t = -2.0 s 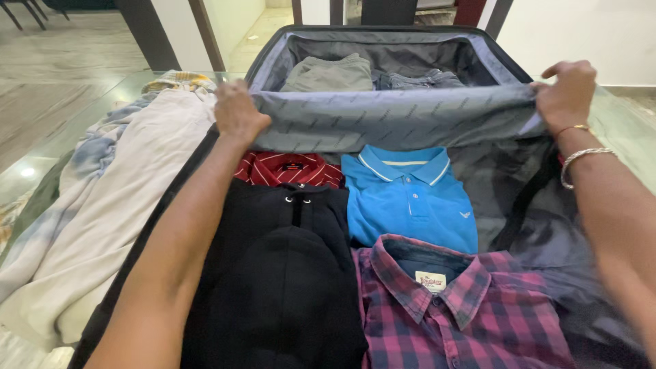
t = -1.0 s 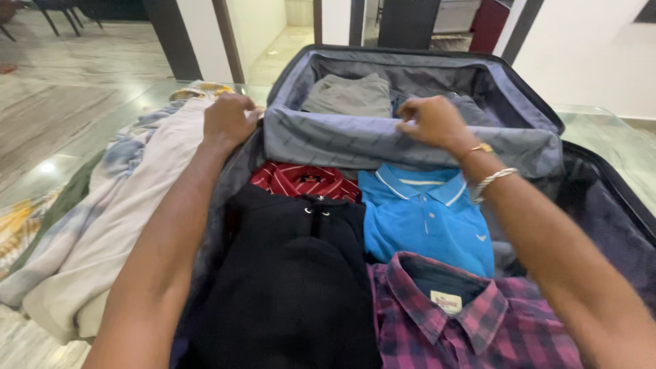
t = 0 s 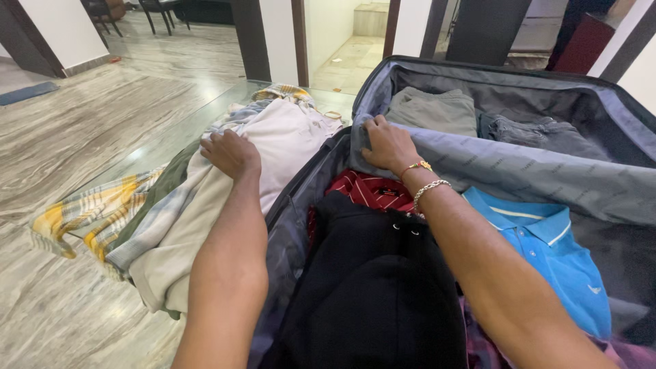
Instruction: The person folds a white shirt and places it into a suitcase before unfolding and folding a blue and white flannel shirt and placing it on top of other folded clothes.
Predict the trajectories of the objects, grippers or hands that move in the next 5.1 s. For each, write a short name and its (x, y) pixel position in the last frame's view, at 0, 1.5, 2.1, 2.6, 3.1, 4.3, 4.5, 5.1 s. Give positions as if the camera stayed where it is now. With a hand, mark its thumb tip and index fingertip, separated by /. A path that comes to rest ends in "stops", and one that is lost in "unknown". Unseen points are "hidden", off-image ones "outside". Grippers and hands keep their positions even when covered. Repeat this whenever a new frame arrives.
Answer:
white polo shirt: (251, 169) (403, 104) outside outside (619, 354) outside outside outside
grey suitcase divider flap: (502, 176) (576, 194) stops
left hand: (242, 136)/(231, 142) (522, 135)/(525, 121) (633, 195)/(621, 180) outside/(649, 199) (473, 240)/(491, 225) (498, 316)/(489, 284) (488, 321)/(479, 286) (518, 359)/(545, 332)
right hand: (363, 152)/(367, 126) (491, 56)/(480, 40) outside outside outside/(607, 289) (629, 330)/(614, 280) (632, 346)/(579, 297) (598, 323)/(653, 333)

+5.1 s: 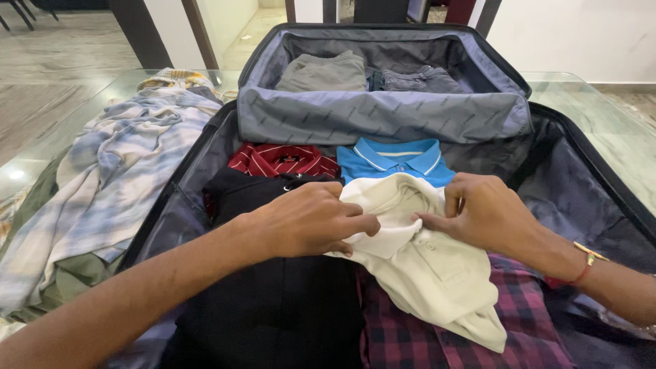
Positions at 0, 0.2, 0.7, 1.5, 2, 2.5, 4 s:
white polo shirt: (425, 258) (425, 254) (426, 249) (420, 237) (420, 243) (420, 271) (406, 224)
left hand: (352, 259)/(367, 232) (352, 258)/(353, 219) (350, 184)/(336, 185) (331, 164)/(328, 160) (343, 179)/(339, 177) (391, 219)/(404, 151) (321, 145)/(321, 150)
right hand: (419, 218)/(455, 216) (442, 199)/(446, 183) (460, 188)/(464, 177) (471, 153)/(474, 159) (442, 195)/(446, 182) (409, 250)/(413, 204) (499, 164)/(485, 169)

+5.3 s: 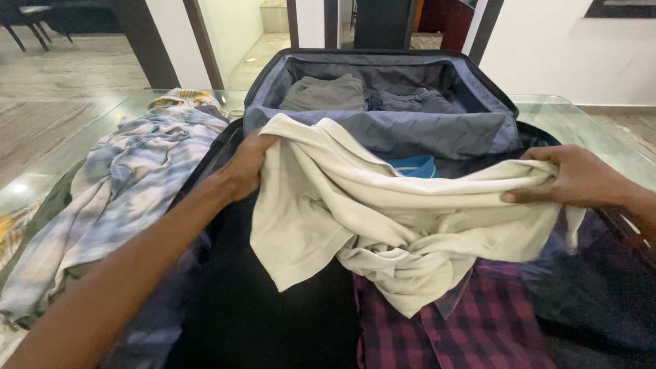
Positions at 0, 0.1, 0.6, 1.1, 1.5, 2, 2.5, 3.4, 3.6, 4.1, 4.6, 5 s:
white polo shirt: (390, 215) (393, 216) (410, 214) (387, 167) (376, 175) (376, 178) (372, 176) (346, 207) (348, 205) (354, 191) (378, 241) (368, 238)
left hand: (281, 134)/(297, 131) (283, 138)/(306, 142) (273, 181)/(295, 162) (256, 88)/(243, 56) (297, 186)/(275, 192) (323, 186)/(322, 163) (327, 178)/(328, 170) (303, 148)/(284, 137) (320, 224)/(276, 210) (256, 159)/(255, 151) (263, 263)/(260, 235) (303, 176)/(281, 192)
right hand: (512, 194)/(521, 177) (512, 188)/(522, 173) (526, 198)/(497, 177) (535, 143)/(533, 122) (466, 202)/(466, 180) (418, 249)/(423, 190) (454, 197)/(449, 188) (431, 245)/(425, 212) (408, 275)/(412, 246) (529, 197)/(503, 184) (586, 299)/(526, 249) (504, 270)/(476, 145)

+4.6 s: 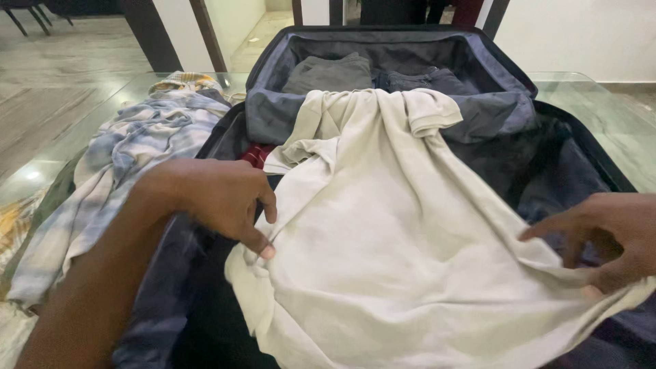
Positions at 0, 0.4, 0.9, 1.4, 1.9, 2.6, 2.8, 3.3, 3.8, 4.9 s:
white polo shirt: (384, 231) (374, 227) (376, 225) (378, 225) (376, 220) (370, 218) (381, 216) (378, 221) (374, 213) (366, 212)
left hand: (266, 255)/(263, 225) (306, 163)/(284, 180) (299, 137)/(282, 131) (281, 131)/(273, 116) (265, 84)/(254, 73) (262, 115)/(262, 123) (247, 107)/(247, 113) (253, 93)/(233, 91) (210, 59)/(205, 61) (232, 100)/(231, 111)
right hand: (604, 291)/(540, 238) (517, 260)/(489, 129) (438, 109)/(461, 110) (541, 55)/(545, 59) (542, 99)/(559, 84) (521, 132)/(517, 133) (544, 129)/(558, 122) (548, 115)/(571, 124) (578, 62)/(595, 39) (529, 104)/(550, 98)

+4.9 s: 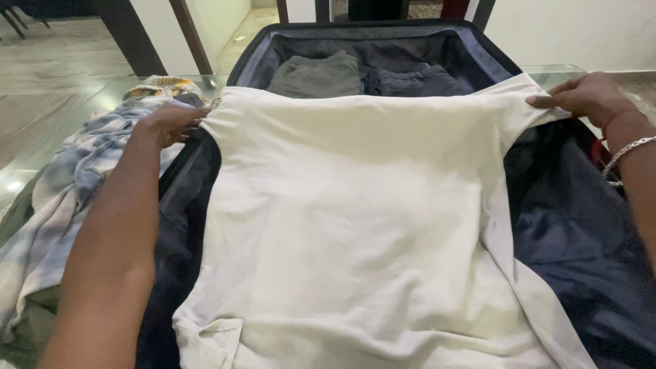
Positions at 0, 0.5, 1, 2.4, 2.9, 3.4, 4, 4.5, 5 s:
white polo shirt: (359, 225) (361, 225) (372, 224) (365, 258) (367, 260) (364, 238) (372, 240) (349, 242) (344, 242)
left hand: (206, 108)/(206, 119) (240, 89)/(225, 73) (303, 114)/(290, 97) outside/(252, 288) outside (269, 193)/(270, 171) (316, 124)/(297, 105) (348, 44)/(366, 69) (354, 79)/(360, 78)
right hand: (532, 105)/(555, 98) (492, 103)/(501, 92) (435, 114)/(449, 93) outside outside (535, 140)/(561, 115) (553, 76)/(564, 77) (355, 42)/(355, 44) (384, 133)/(393, 125)

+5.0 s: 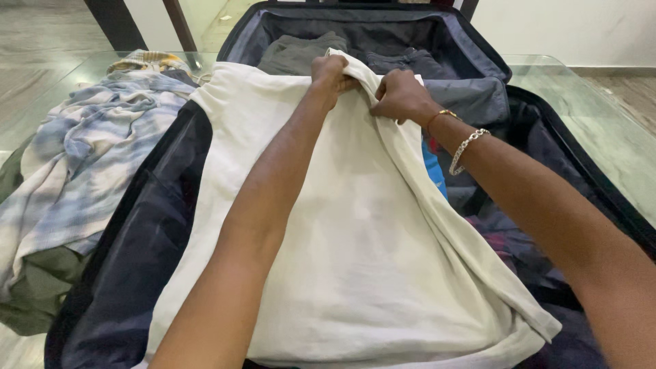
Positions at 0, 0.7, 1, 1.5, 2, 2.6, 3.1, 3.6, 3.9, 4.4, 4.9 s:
white polo shirt: (333, 215) (326, 216) (328, 218) (316, 218) (312, 219) (311, 217) (310, 220) (313, 213) stops
left hand: (345, 61)/(350, 60) (321, 64)/(330, 56) (328, 62)/(332, 63) (321, 72)/(315, 55) (328, 75)/(313, 61) (313, 69)/(296, 58) (307, 72)/(288, 54) (291, 61)/(294, 63) (300, 59)/(291, 52) (384, 94)/(374, 50) (348, 87)/(343, 78)
right hand: (372, 111)/(381, 104) (442, 213)/(434, 165) (455, 235)/(446, 203) (364, 256)/(345, 214) (418, 298)/(421, 279) (392, 337)/(370, 308) (395, 270)/(376, 253) (377, 121)/(376, 100) (373, 104)/(377, 89) (390, 90)/(391, 82) (366, 78)/(361, 71)

